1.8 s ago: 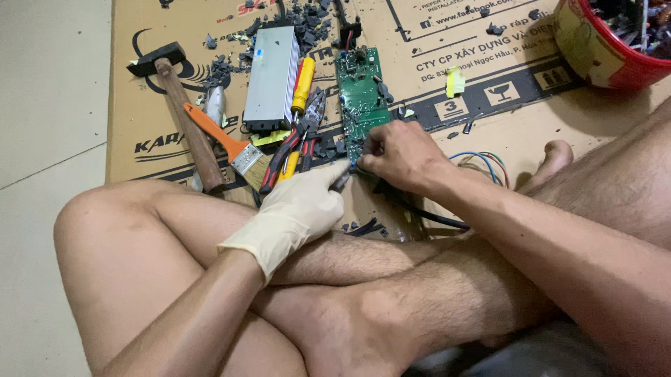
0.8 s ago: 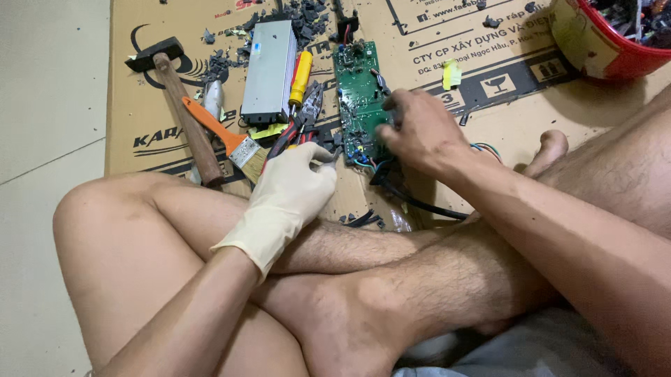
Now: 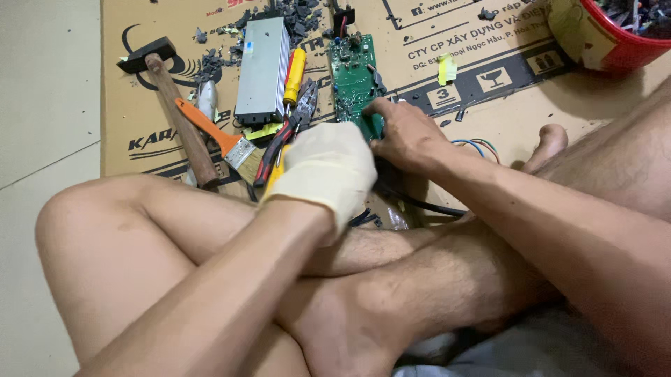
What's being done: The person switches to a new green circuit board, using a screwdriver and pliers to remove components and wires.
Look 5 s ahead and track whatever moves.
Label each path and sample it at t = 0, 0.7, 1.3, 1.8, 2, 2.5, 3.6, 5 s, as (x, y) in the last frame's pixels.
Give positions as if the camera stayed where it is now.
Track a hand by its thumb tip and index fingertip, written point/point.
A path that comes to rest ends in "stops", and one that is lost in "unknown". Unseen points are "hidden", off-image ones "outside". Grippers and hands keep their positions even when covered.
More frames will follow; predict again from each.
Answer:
left hand: (375, 180)/(378, 183) (322, 155)/(326, 164) (342, 151)/(341, 160) (328, 163)/(321, 169) (332, 173)/(328, 178) (326, 168)/(332, 175) (328, 177)/(324, 169) (316, 165)/(331, 157)
right hand: (368, 144)/(365, 113) (368, 149)/(365, 113) (368, 147)/(367, 111) (369, 147)/(368, 113) (368, 145)/(366, 113) (371, 148)/(368, 114) (370, 147)/(367, 111) (365, 143)/(361, 129)

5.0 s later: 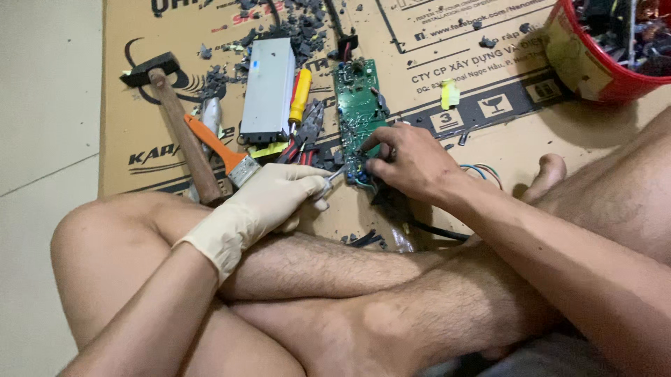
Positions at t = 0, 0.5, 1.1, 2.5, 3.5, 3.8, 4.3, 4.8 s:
amber-handled screwdriver with taped neck: (322, 188) (322, 184) (323, 197) (332, 199) (343, 189) stops
left hand: (323, 187)/(337, 179) (320, 185)/(327, 177) (323, 197)/(331, 184) (328, 208)/(328, 210) (337, 210)/(335, 215) (335, 207)/(333, 214) (332, 208)/(334, 210) (334, 209)/(332, 216)
right hand: (370, 165)/(366, 150) (366, 178)/(367, 172) (381, 158)/(378, 133) (373, 167)/(374, 126) stops

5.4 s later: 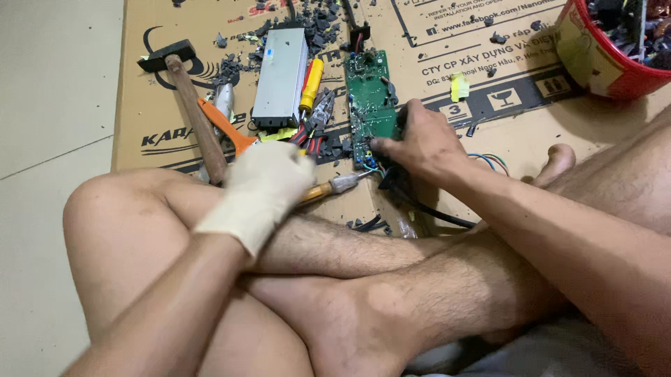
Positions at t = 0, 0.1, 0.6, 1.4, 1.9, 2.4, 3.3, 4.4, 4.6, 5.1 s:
green circuit board with cables: (371, 108) (373, 109) (386, 103) (421, 81) (432, 84) (438, 84) (425, 78) (413, 78) (406, 78) (417, 91)
yellow-handled knife: (302, 154) (302, 154) (306, 162) (346, 195) (383, 194) (396, 194) (385, 180) (380, 116) (388, 115) (396, 126)
left hand: (305, 170)/(307, 174) (281, 173)/(275, 175) (305, 169)/(286, 164) (342, 180)/(361, 180) (379, 174)/(394, 167) (388, 164)/(399, 159) (385, 150)/(394, 145) (413, 142)/(377, 156) (410, 144)/(382, 160) (380, 133)/(381, 125)
right hand: (377, 144)/(403, 123) (376, 149)/(405, 124) (396, 120)/(385, 124) (456, 63)/(397, 73) (462, 60)/(409, 76) (459, 60)/(413, 86) (466, 69)/(396, 78) (430, 55)/(384, 75) (434, 50)/(387, 79) (449, 79)/(388, 81)

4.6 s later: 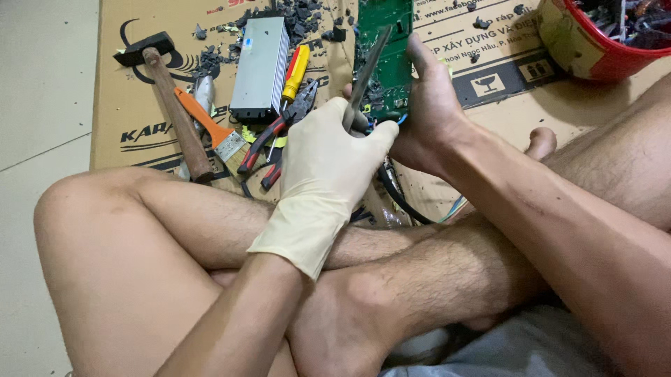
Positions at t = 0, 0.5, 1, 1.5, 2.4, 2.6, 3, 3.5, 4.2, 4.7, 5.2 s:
green circuit board with cables: (384, 61) (398, 76) (400, 67) (408, 65) (421, 53) (423, 51) (426, 50) (427, 50) (422, 51) (424, 49) (417, 62)
yellow-handled knife: (356, 94) (366, 106) (349, 172) (357, 178) (368, 181) (370, 181) (362, 183) (366, 181) (353, 184) (342, 177) (353, 109)
left hand: (388, 129)/(360, 146) (355, 116)/(360, 111) (355, 113)/(370, 125) (362, 108)/(375, 126) (371, 113)/(377, 115) (370, 112)/(372, 118) (371, 112)/(372, 120) (373, 107)/(371, 122) (363, 111)/(356, 136) (347, 111)/(355, 117) (311, 136)/(317, 156)
right hand: (410, 31)/(364, 63) (430, 63)/(367, 66) (433, 48)/(376, 61) (452, 40)/(385, 64) (460, 29)/(402, 59) (461, 28)/(401, 55) (463, 27)/(407, 55) (467, 23)/(406, 51) (463, 20)/(399, 52) (464, 20)/(406, 47) (464, 28)/(386, 68)

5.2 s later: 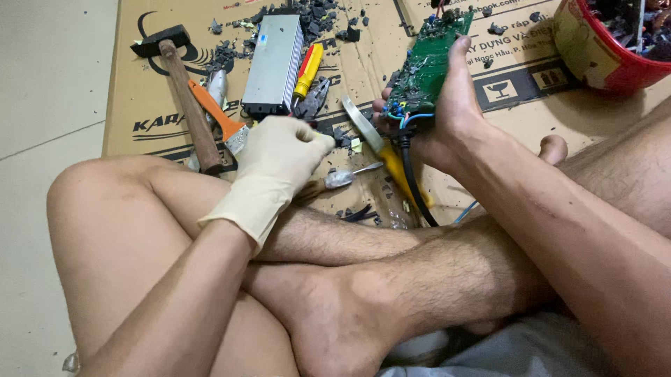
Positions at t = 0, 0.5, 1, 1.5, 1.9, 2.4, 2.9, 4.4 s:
green circuit board with cables: (426, 67) (423, 67) (419, 70) (414, 72) (399, 74) (389, 66) (405, 44) (392, 51)
yellow and red screwdriver: (305, 83) (305, 83) (305, 83) (307, 87) (315, 95) (334, 46) (294, 150) (332, 147)
left hand: (318, 137)/(323, 156) (305, 137)/(283, 138) (289, 157)/(289, 153) (302, 132)/(308, 123) (329, 124)/(357, 108) (332, 51)/(335, 77) (301, 151)/(309, 157) (321, 151)/(329, 151)
right hand: (474, 36)/(394, 72) (471, 36)/(400, 71) (460, 37)/(393, 81) (457, 38)/(387, 76) (448, 51)/(370, 88) (418, 51)/(362, 82) (456, 20)/(377, 69) (440, 22)/(379, 70)

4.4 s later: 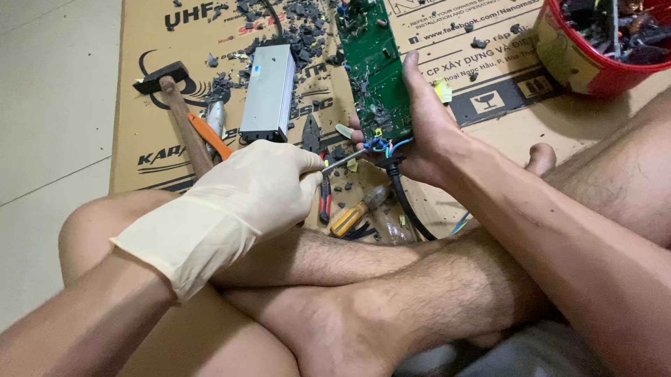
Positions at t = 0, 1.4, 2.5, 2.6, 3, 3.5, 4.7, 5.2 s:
green circuit board with cables: (374, 75) (371, 78) (393, 99) (395, 100) (398, 100) (367, 104) stops
amber-handled screwdriver with taped neck: (361, 209) (361, 209) (361, 209) (361, 209) (367, 204) (353, 185) (360, 213) (360, 213)
yellow-handled knife: (345, 131) (345, 131) (345, 131) (345, 131) (345, 131) (387, 170) (396, 152) (423, 129)
yellow and red screwdriver: (323, 172) (324, 175) (300, 154) (317, 161) (271, 187) stops
left hand: (313, 175)/(323, 173) (314, 182)/(320, 181) (309, 157)/(311, 157) (318, 161)/(319, 157) (368, 207)/(353, 206) (354, 199)/(348, 185) (350, 186)/(345, 183) (335, 173)/(347, 171)
right hand: (415, 48)/(363, 94) (410, 52)/(362, 95) (403, 114)/(416, 120) (413, 112)/(422, 120) (418, 113)/(430, 120) (395, 133)/(411, 138) (412, 150)/(433, 150) (453, 118)/(469, 150)

